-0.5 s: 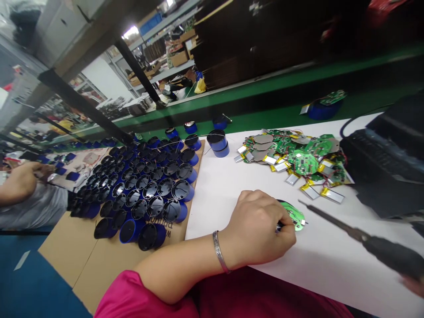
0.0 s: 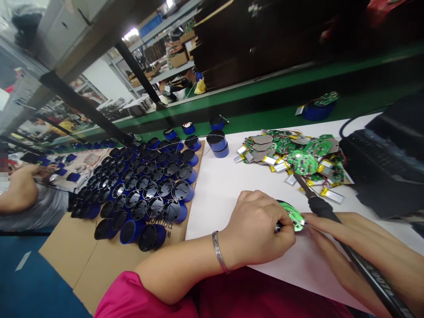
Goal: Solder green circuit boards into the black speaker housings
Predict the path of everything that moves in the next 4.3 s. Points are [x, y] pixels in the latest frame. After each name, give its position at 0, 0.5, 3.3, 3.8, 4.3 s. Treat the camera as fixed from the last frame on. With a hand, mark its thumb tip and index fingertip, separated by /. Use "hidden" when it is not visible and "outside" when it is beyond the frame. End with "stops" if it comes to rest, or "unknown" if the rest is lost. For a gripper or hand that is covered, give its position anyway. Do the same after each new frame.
black soldering iron: [341, 237] [341, 240] hidden hidden [331, 226]
left hand: [286, 224]/[286, 231] [286, 224]/[287, 232] [276, 224]/[275, 231] [276, 225]/[273, 231] [278, 222]/[278, 230]

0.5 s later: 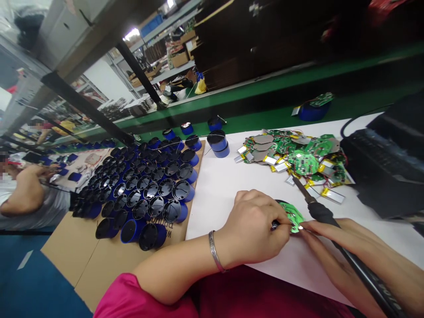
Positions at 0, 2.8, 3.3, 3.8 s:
black soldering iron: [341, 240] hidden hidden [331, 225]
left hand: [286, 224]/[287, 232] [276, 224]/[275, 231] [276, 225]/[273, 231] [278, 222]/[278, 229]

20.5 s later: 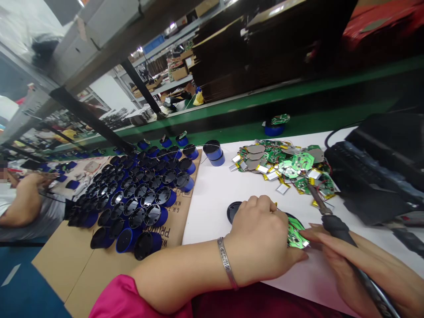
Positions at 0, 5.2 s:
black and blue speaker housing: [291, 224] [208, 135]
black and blue speaker housing: [235, 212] [265, 230]
left hand: [313, 256]/[282, 233] [274, 236]/[274, 232]

